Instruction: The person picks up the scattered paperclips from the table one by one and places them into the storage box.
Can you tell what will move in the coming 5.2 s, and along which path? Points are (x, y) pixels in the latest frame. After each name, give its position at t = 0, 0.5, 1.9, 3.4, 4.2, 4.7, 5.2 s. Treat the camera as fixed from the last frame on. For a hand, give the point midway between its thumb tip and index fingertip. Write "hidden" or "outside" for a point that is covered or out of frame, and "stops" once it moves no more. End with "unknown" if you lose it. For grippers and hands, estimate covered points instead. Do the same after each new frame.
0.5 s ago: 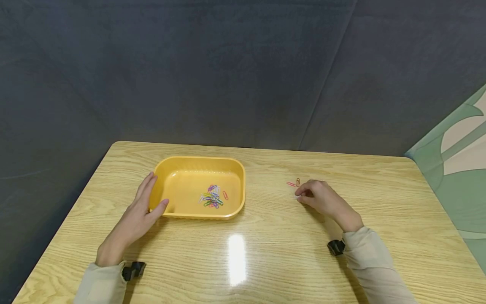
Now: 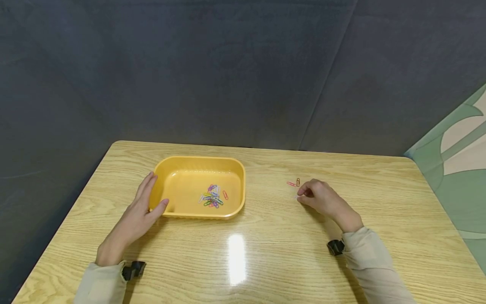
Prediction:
white paperclip: (297, 197) (298, 198) (291, 193) (247, 179) (220, 188) (215, 192) (214, 196)
right hand: (304, 198) (305, 199) (297, 196) (253, 181) (227, 189) (223, 192) (221, 195)

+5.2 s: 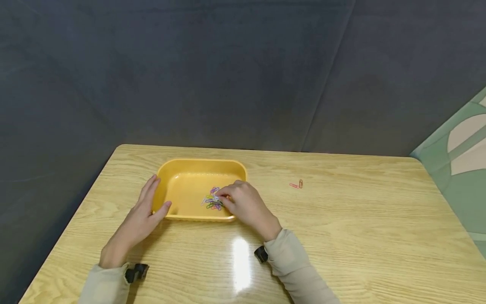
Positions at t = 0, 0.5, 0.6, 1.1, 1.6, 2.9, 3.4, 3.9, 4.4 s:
right hand: (223, 197) (223, 198) (224, 198) (226, 192) (235, 186) (286, 178) (298, 177) (306, 177) (308, 179)

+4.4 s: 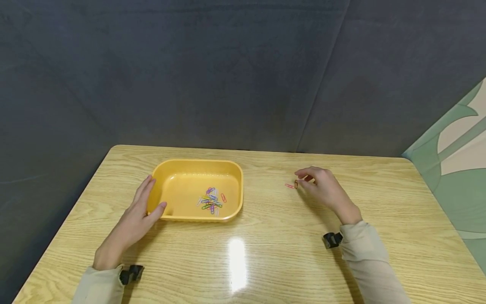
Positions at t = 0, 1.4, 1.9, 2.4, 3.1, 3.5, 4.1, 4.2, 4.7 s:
dark red paperclip: (295, 184) (295, 190) (295, 188) (293, 181) (290, 184) (286, 187) (272, 188) (270, 189) (259, 188)
right hand: (302, 179) (303, 190) (306, 188) (302, 183) (300, 185) (294, 187) (280, 188) (279, 189) (268, 188)

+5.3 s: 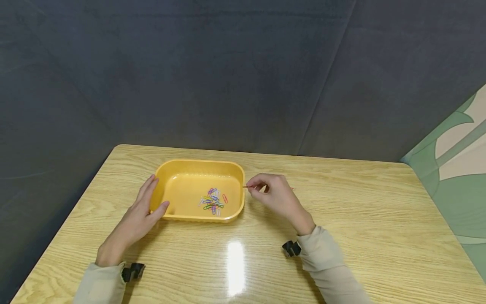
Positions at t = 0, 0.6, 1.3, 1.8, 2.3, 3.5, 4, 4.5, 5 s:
dark red paperclip: (246, 187) (231, 190) (222, 188) (215, 192) (211, 198) stops
right hand: (254, 189) (237, 191) (229, 189) (221, 193) (218, 197) (218, 194) (226, 188) (243, 183) (256, 182)

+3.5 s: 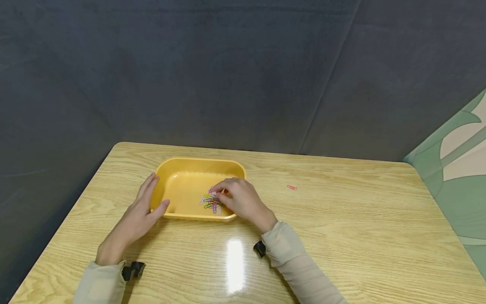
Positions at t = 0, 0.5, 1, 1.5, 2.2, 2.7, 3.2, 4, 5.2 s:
right hand: (219, 193) (227, 187) (244, 182) (257, 181) (275, 184) (285, 185) (293, 186) (296, 193) (293, 187)

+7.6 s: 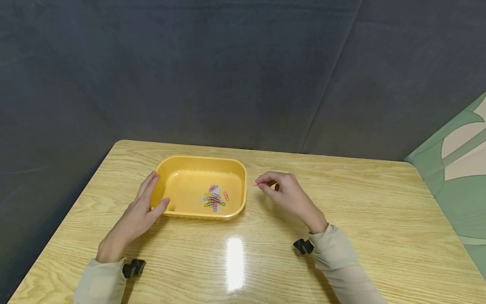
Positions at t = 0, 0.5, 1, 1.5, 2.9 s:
pink paperclip: (255, 185) (243, 184) (228, 187) (220, 188) hidden
right hand: (262, 185) (250, 185) (236, 188) (227, 188) unknown

